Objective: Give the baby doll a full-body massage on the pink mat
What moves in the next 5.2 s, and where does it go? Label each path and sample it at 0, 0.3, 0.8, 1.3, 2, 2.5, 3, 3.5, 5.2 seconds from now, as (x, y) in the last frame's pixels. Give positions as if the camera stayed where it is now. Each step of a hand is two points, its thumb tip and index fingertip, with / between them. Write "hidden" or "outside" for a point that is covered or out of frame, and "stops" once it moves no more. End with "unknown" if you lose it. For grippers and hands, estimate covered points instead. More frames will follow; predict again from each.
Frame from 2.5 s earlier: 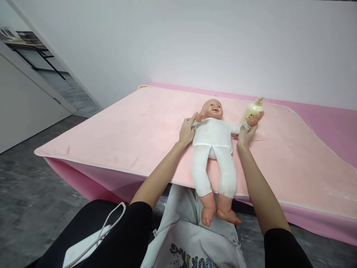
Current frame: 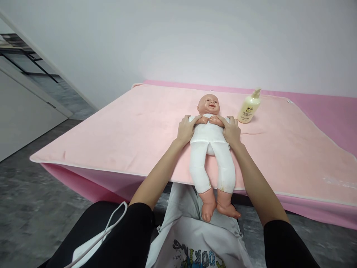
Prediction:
left hand: (196, 124)/(201, 116) (196, 124)/(201, 117) (186, 115)/(173, 106) (179, 114)/(165, 109) (196, 124)/(201, 116) (196, 124)/(201, 116) (188, 119)/(184, 106) (187, 118)/(179, 106) (192, 118)/(182, 105)
right hand: (225, 126)/(218, 116) (224, 127)/(216, 117) (239, 119)/(249, 113) (243, 120)/(260, 111) (228, 127)/(218, 118) (227, 127)/(217, 119) (236, 121)/(246, 110) (239, 122)/(253, 109) (232, 121)/(238, 111)

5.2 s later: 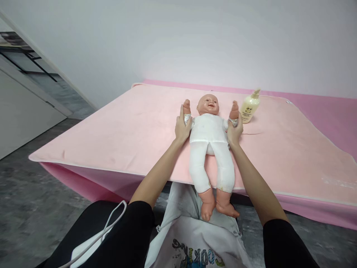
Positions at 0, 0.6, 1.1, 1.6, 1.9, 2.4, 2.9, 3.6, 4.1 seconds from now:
left hand: (191, 117)/(182, 104) (194, 125)/(200, 116) (194, 120)/(187, 107) unknown
right hand: (231, 121)/(238, 111) (226, 127)/(218, 117) (231, 120)/(239, 111) (245, 121)/(260, 117) (236, 120)/(247, 108) (227, 127)/(217, 116) (226, 129)/(216, 117) (239, 116)/(252, 111) (245, 119)/(254, 122)

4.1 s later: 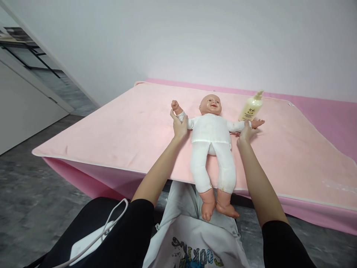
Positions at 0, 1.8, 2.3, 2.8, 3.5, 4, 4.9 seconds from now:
left hand: (186, 115)/(173, 107) (191, 118)/(183, 104) (187, 116)/(173, 104) (197, 123)/(201, 114) (195, 125)/(202, 116) stops
right hand: (247, 121)/(256, 124) (228, 121)/(240, 107) (242, 121)/(258, 113) (226, 127)/(219, 115) (227, 127)/(217, 118) stops

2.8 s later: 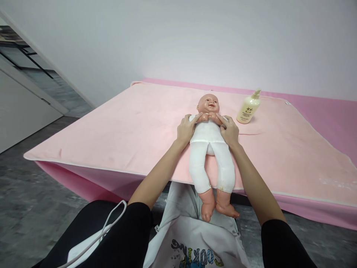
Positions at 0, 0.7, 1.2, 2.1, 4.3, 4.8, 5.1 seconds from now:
left hand: (195, 123)/(199, 114) (193, 125)/(200, 116) (192, 126)/(198, 115) (192, 125)/(198, 114) (175, 115)/(167, 111) (169, 121)/(152, 116) (169, 121)/(149, 114)
right hand: (224, 127)/(217, 114) (225, 127)/(215, 117) (224, 126)/(215, 119) (225, 127)/(216, 118) (251, 122)/(258, 116) unknown

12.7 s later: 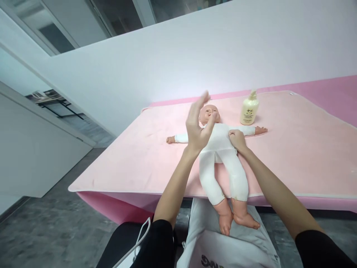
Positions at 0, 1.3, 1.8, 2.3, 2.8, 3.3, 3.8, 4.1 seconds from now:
left hand: (212, 116)/(209, 105) (197, 132)/(203, 131) stops

